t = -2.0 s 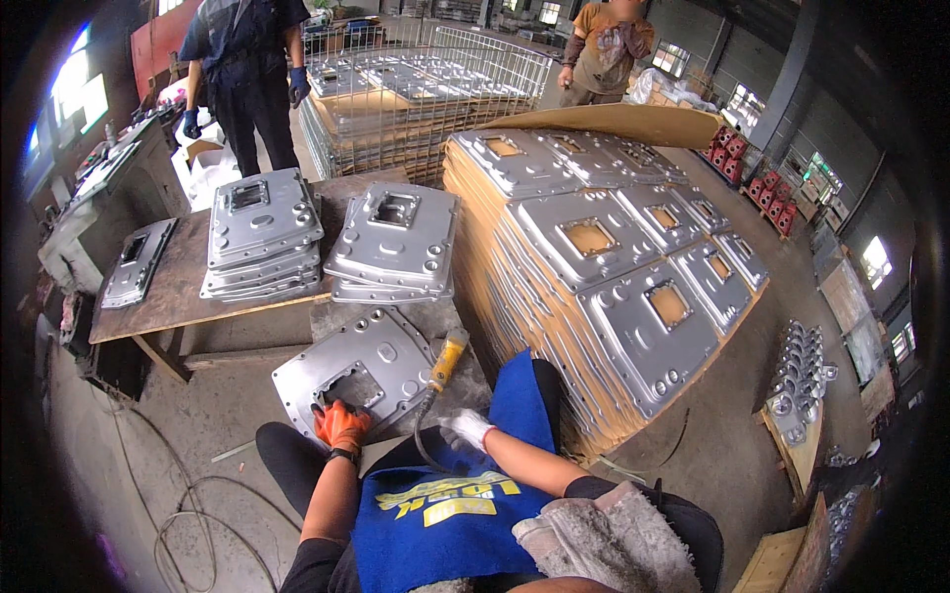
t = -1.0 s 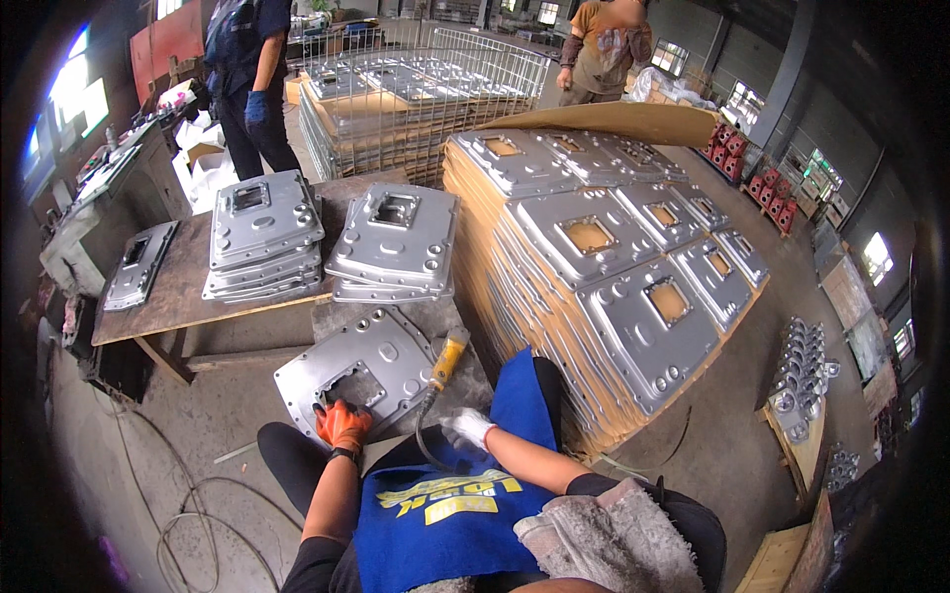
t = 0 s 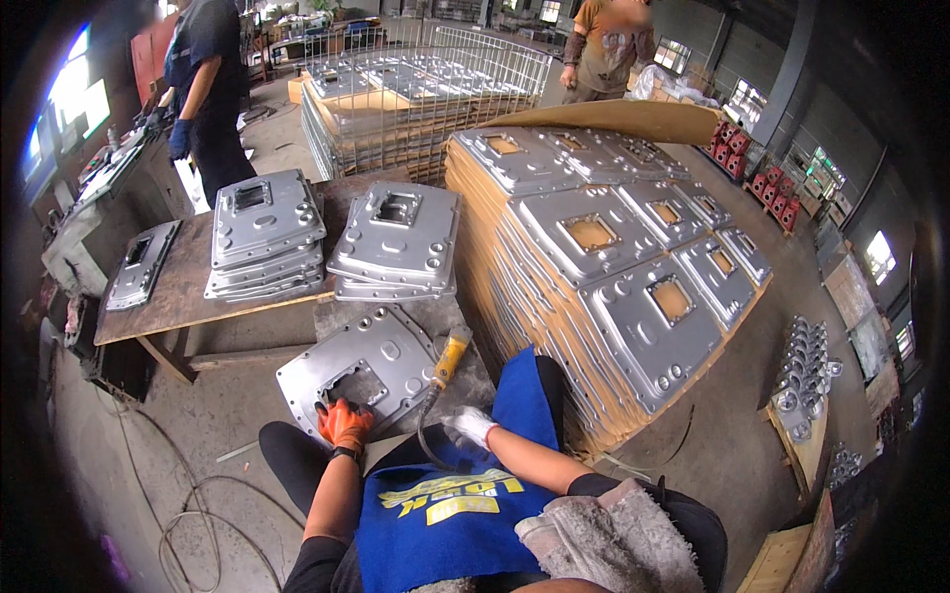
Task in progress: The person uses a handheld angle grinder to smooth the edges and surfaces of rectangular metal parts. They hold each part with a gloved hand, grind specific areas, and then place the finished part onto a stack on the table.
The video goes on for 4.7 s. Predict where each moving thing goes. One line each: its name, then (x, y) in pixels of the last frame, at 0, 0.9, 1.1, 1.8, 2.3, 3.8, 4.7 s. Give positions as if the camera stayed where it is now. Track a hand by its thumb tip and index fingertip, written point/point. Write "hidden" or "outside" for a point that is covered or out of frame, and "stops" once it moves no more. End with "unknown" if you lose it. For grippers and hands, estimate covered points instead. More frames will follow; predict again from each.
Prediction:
left hand: (364, 412)/(349, 408) (362, 412)/(349, 410) (362, 413)/(349, 411) (366, 414)/(347, 408) (375, 408)/(354, 387) (387, 424)/(366, 392) (386, 423)/(367, 394)
right hand: (441, 419)/(445, 424) (440, 420)/(446, 425) (440, 420)/(446, 425) (450, 406)/(451, 409) (447, 406)/(446, 406) (461, 343)/(450, 354) (451, 325)/(447, 337)

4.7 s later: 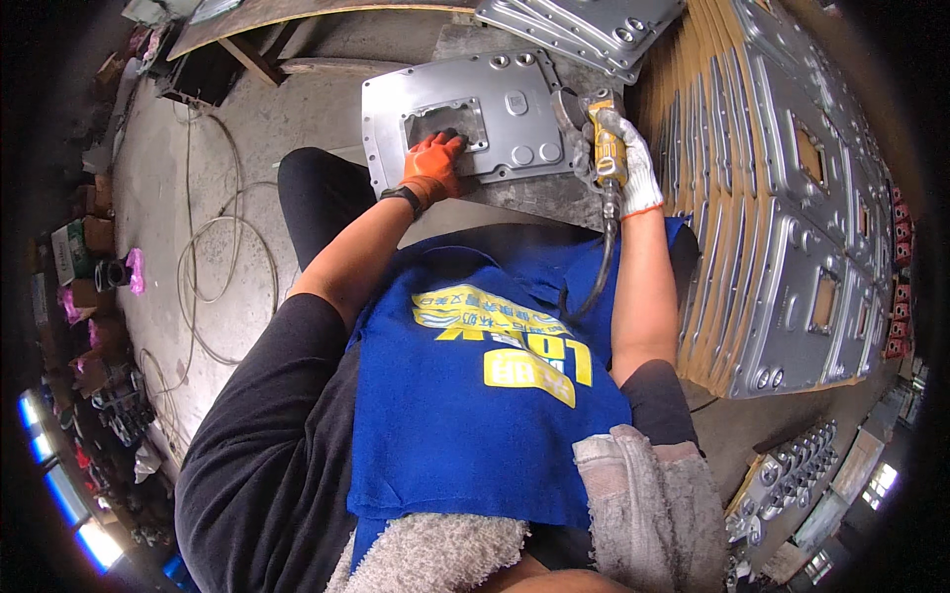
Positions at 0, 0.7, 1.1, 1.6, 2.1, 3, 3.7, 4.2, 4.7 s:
yellow angle grinder: (607, 144) (566, 174) (563, 165) (593, 167) (693, 110) (705, 134) (696, 51) (646, 27) (661, 26)
left hand: (467, 183)/(462, 142) (520, 197)/(532, 179) (534, 194)/(536, 187) (514, 139)/(511, 123) outside outside (678, 76)/(684, 89) (634, 48)/(658, 72) (482, 47)/(500, 49)
right hand: (607, 117)/(593, 127) (561, 149)/(545, 154) (554, 149)/(543, 155) (594, 146)/(575, 148) (699, 94)/(683, 97) (715, 116)/(698, 116) (691, 32)/(672, 35) (631, 10)/(622, 23) (641, 16)/(638, 28)

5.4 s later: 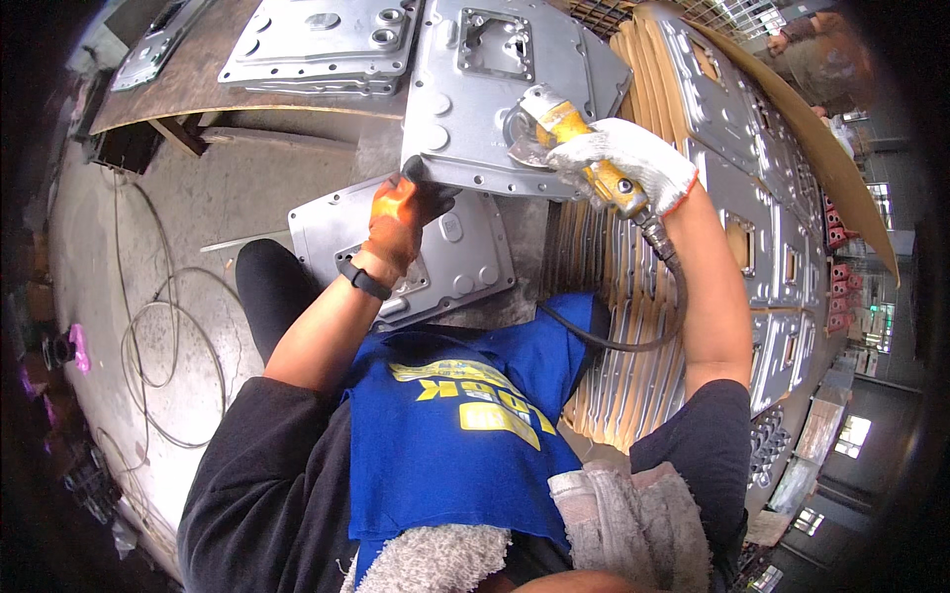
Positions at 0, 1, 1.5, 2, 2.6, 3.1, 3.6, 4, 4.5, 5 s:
yellow angle grinder: (583, 148) (580, 133) (584, 132) (599, 140) (634, 178) (673, 299) (559, 330) (495, 253) (450, 242) (450, 242)
silver metal cover plate with cutout: (497, 93) (500, 92) (499, 92) (500, 92) (513, 96) (506, 86) (508, 87) (500, 83) (507, 89) (516, 72)
left hand: (405, 172)/(425, 167) (409, 169)/(427, 164) (408, 171)/(427, 162) (411, 168)/(427, 162) (437, 188)/(431, 174) (416, 168)/(433, 161) (457, 181)/(454, 158) (442, 173)/(445, 165) (450, 177)/(449, 160) (460, 147)/(462, 121)
right hand: (566, 154)/(565, 159) (563, 127)/(556, 135) (566, 125)/(560, 133) (573, 132)/(569, 140) (588, 175)/(592, 185) (660, 267)/(634, 248) (553, 291)/(537, 294) (483, 226)/(471, 223) (510, 209)/(507, 217) (579, 146)/(562, 138)

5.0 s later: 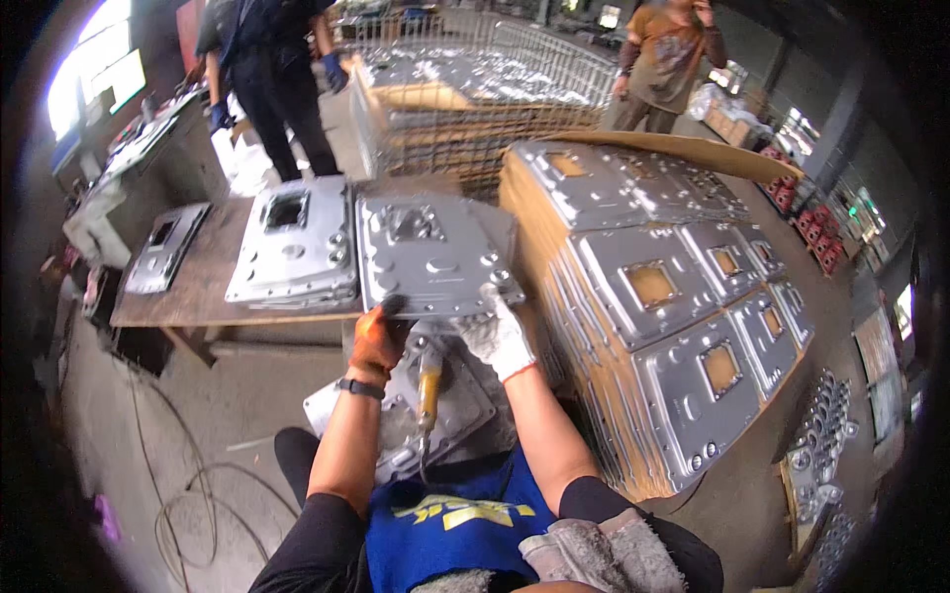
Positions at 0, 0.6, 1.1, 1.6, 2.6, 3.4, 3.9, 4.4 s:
yellow angle grinder: (429, 385) (429, 385) (429, 385) (429, 385) (447, 388) (474, 427) (449, 409) (449, 402)
silver metal cover plate with cutout: (433, 252) (383, 228) (301, 216) (297, 227) hidden hidden hidden hidden
left hand: (412, 319)/(407, 300) (363, 285)/(363, 270) (270, 258)/(272, 245) (249, 278)/(231, 251) (397, 431)/(407, 426) (484, 471)/(491, 432) (458, 405)/(472, 432) (461, 402)/(478, 414)
right hand: (491, 286)/(479, 286) (453, 255)/(447, 253) (338, 229)/(336, 229) (455, 338)/(433, 346) (433, 373)/(434, 376) (481, 418)/(469, 427) (453, 406)/(451, 410) (448, 407)/(449, 407)

